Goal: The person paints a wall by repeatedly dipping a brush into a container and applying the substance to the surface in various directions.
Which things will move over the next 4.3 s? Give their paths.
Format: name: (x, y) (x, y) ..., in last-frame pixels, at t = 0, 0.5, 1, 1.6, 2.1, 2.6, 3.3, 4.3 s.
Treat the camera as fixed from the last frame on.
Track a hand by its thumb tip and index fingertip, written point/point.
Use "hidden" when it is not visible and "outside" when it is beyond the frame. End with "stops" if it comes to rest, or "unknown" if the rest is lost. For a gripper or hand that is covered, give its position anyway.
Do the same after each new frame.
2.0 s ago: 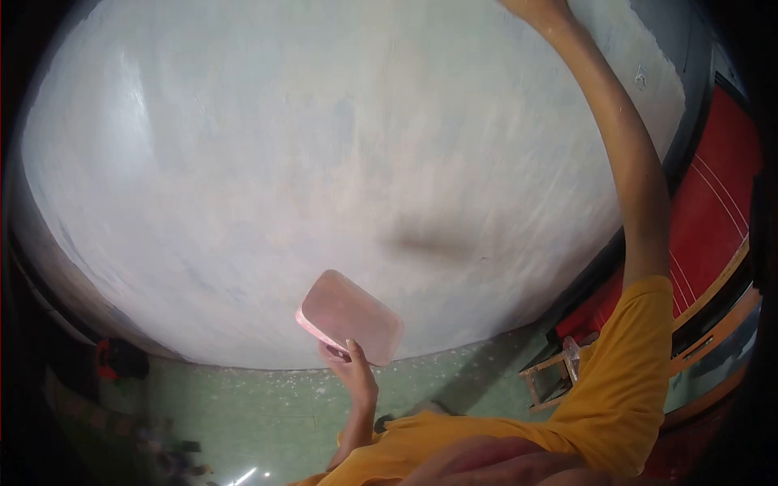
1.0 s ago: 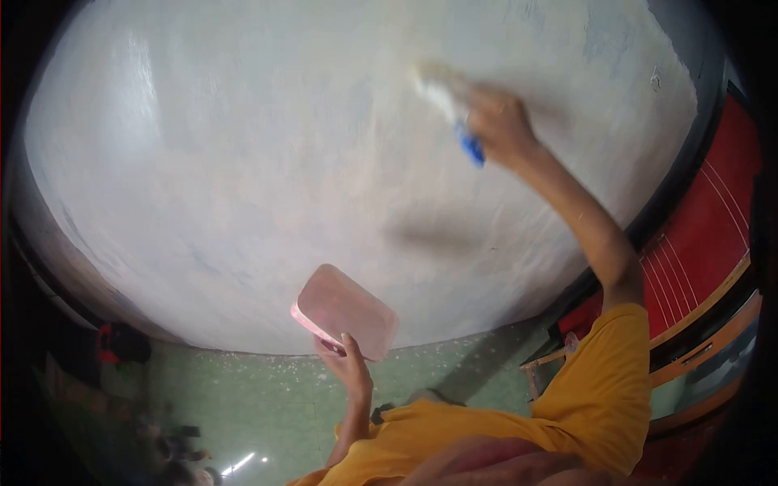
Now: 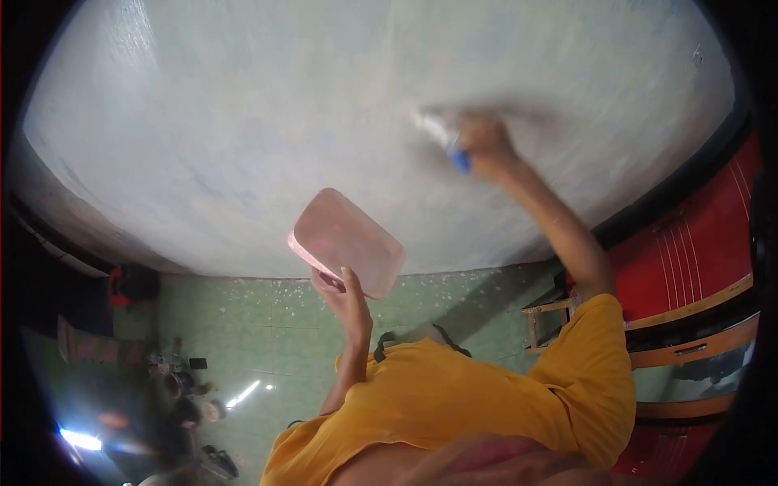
pink plastic container: (346, 242) (351, 246) (352, 248) (354, 245) (462, 264) (507, 273) (510, 268) (459, 229)
paintbrush with blue handle: (445, 139) (421, 161) (458, 62) (463, 227) (521, 294) (556, 304) (579, 250) (608, 29)
left hand: (346, 268)/(319, 259) (348, 271)/(323, 263) (351, 273)/(324, 265) (357, 270)/(326, 255) (488, 305)/(425, 274) (530, 309)/(472, 284) (522, 298)/(479, 278) (466, 259)/(426, 244)
right hand: (454, 138)/(438, 118) (434, 164)/(422, 147) (462, 73)/(454, 50) (453, 222)/(458, 204) (506, 290)/(510, 280) (558, 297)/(556, 291) (586, 249)/(586, 240) (614, 39)/(608, 23)

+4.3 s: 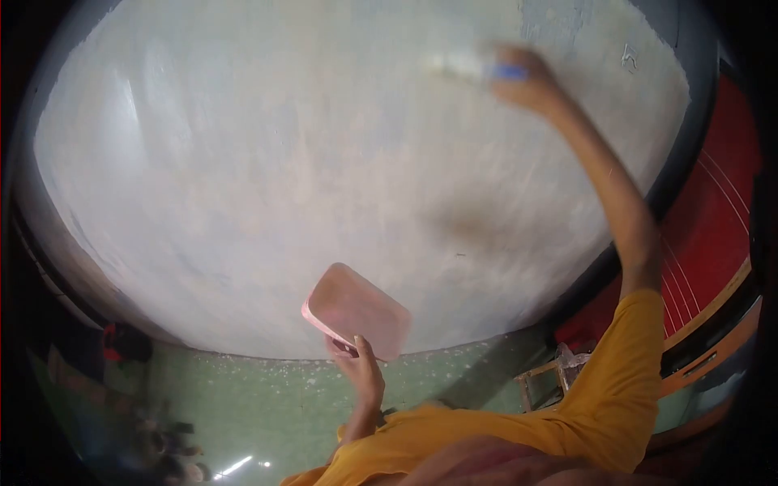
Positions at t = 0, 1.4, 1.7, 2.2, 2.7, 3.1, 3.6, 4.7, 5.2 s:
pink plastic container: (356, 311) (353, 329) (349, 331) (341, 333) (348, 334) (352, 333) (348, 331) (345, 318) (455, 326)
paintbrush with blue handle: (477, 68) (450, 104) (457, 52) outside (430, 144) (425, 72) outside (453, 339) (507, 346)
left hand: (356, 338)/(332, 325) (348, 350)/(334, 338) (339, 351)/(331, 339) (331, 354)/(328, 339) (339, 354)/(331, 340) (345, 353)/(333, 341) (342, 350)/(333, 338) (354, 349)/(334, 323) (484, 369)/(431, 341)
right hand: (484, 76)/(475, 62) (467, 112)/(454, 93) outside outside (447, 135)/(426, 118) unknown

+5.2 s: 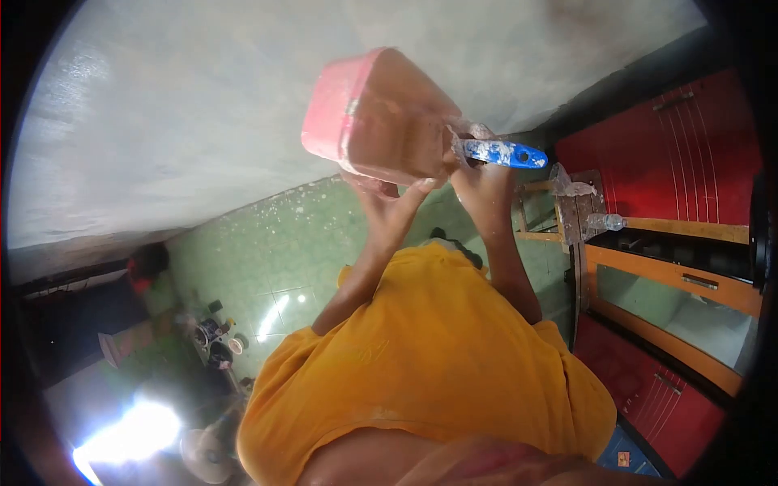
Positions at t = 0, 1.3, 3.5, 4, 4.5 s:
pink plastic container: (382, 117) (383, 102) (333, 100) (337, 102) (339, 105)
left hand: (428, 181)/(354, 141) (422, 147)/(357, 131) (365, 128)/(320, 125) stops

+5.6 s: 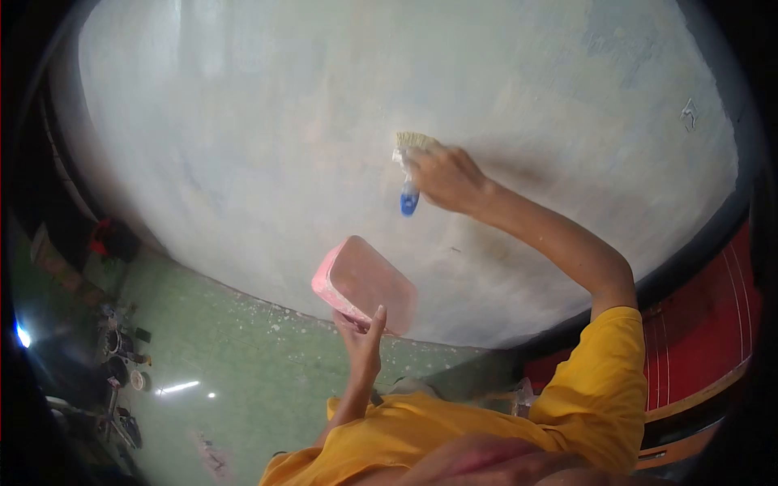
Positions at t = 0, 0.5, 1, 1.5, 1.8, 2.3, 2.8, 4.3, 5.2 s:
pink plastic container: (365, 284) (361, 286) (358, 285) (355, 284) (375, 277) (446, 295) (500, 316) (475, 306) (463, 298)
paintbrush with blue handle: (410, 171) (393, 118) (430, 17) (394, 185) (475, 279) (505, 329) (548, 345) (608, 168) (656, 39)
left hand: (382, 312)/(349, 296) (377, 309)/(345, 297) (377, 309)/(344, 297) (372, 307)/(339, 295) (397, 312)/(354, 287) (470, 344)/(428, 307) (517, 360)/(490, 327) (495, 343)/(450, 319) (479, 337)/(436, 308)
right hand: (427, 165)/(416, 155) (405, 116)/(403, 111) (441, 28)/(443, 18) (388, 188)/(385, 175) (466, 272)/(466, 258) (492, 321)/(499, 309) (540, 339)/(545, 328) (613, 176)/(609, 165) (665, 42)/(666, 37)

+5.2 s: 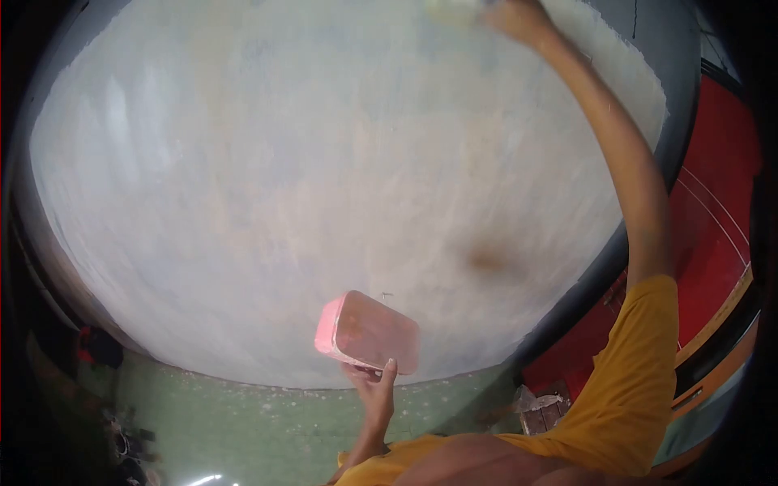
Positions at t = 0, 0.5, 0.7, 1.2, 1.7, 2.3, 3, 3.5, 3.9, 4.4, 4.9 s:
pink plastic container: (367, 332) (365, 336) (363, 336) (363, 335) (365, 335) (368, 334) (394, 305) (459, 345) (451, 344) (418, 341) (339, 321)
paintbrush with blue handle: (469, 9) (443, 149) (459, 24) (425, 191) hidden hidden (507, 270) (525, 355) (529, 351) (498, 338) (513, 28)
right hand: (476, 5)/outside (452, 141)/(447, 128) (458, 41)/(461, 30) (442, 182)/(436, 173) unknown

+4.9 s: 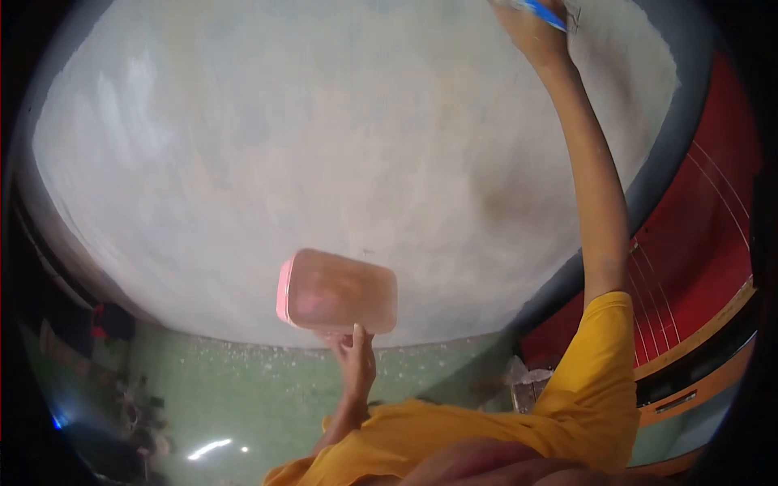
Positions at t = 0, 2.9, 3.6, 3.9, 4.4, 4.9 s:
paintbrush with blue handle: (528, 5) hidden hidden (403, 157) (433, 47) (420, 95)
left hand: (355, 327)/(329, 312) (367, 316)/(327, 308) (355, 317)/(317, 305) stops
right hand: outside outside (447, 17)/(446, 3) (416, 154)/(410, 143) (430, 66)/(436, 63) (424, 113)/(428, 107)

